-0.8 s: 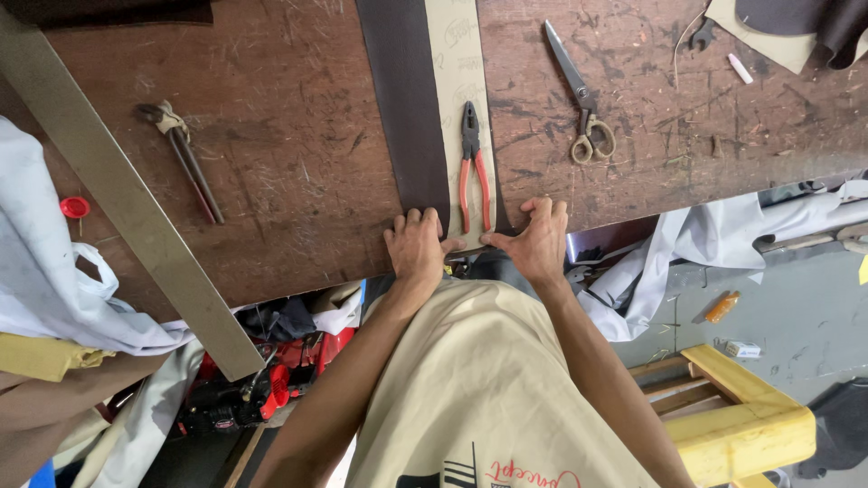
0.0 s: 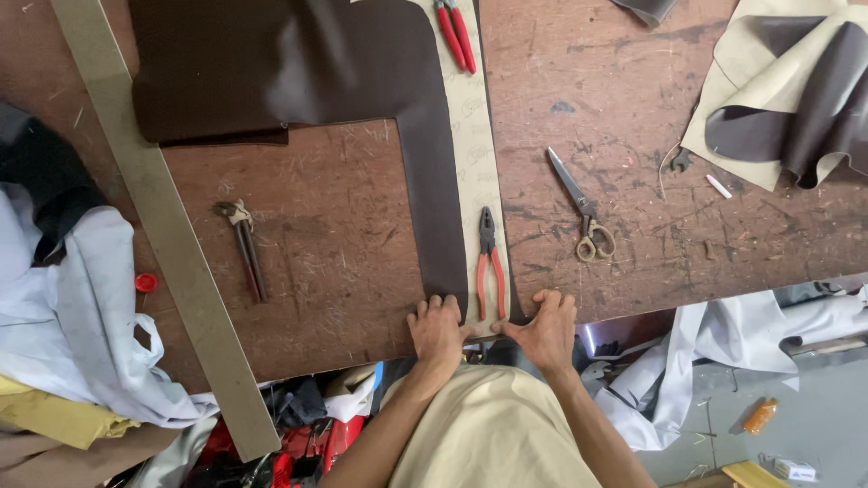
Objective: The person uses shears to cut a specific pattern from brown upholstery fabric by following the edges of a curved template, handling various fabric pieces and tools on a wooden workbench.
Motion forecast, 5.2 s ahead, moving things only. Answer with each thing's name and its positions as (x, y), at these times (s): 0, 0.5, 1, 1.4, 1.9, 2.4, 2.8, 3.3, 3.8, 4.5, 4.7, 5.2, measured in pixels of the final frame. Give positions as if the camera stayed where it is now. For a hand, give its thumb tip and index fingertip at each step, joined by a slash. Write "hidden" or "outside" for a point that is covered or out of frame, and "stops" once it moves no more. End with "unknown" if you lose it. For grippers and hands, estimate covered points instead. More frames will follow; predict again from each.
metal shears with brass-colored handles: (585, 210) (585, 210) (585, 210) (585, 210) (653, 231) (659, 295) (637, 306) (569, 265) (540, 258) (521, 234) (518, 228) (516, 240)
left hand: (477, 333)/(456, 317) (486, 337)/(463, 321) (487, 336)/(464, 314) (507, 348)/(485, 332) (526, 366)/(518, 371) (563, 370)/(565, 377) (573, 375)/(580, 379) (576, 359)/(585, 351) (537, 329)/(542, 320) stops
right hand: (497, 326)/(540, 297) (504, 332)/(548, 301) (511, 331)/(551, 303) (624, 275)/(634, 264) (637, 261)/(650, 242) (681, 293)/(679, 290) (697, 269)/(669, 257) (607, 237)/(589, 227) (565, 231)/(552, 221) (535, 217)/(520, 205) (528, 210)/(518, 201) (528, 223)/(513, 212)

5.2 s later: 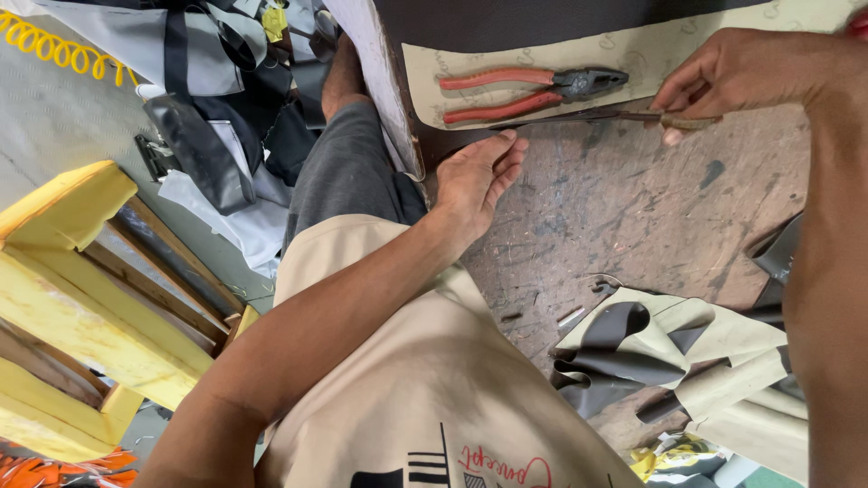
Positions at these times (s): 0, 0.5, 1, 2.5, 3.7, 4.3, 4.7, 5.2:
metal shears with brass-colored handles: (618, 115) (611, 116) (594, 108) (590, 121) (589, 138) (587, 147) (582, 149) (579, 154)
left hand: (509, 136)/(513, 137) (512, 136)/(519, 138) (508, 136)/(515, 137) (502, 134)/(507, 141) (510, 139)/(515, 144) (474, 148)/(461, 154) (473, 144)/(468, 171) (474, 143)/(476, 163)
right hand: (670, 136)/(664, 114) (665, 137)/(658, 113) (654, 137)/(648, 105) (637, 153)/(633, 119) (617, 171)/(614, 147) (623, 185)/(620, 160) (623, 187)/(619, 160) (617, 189)/(611, 166)

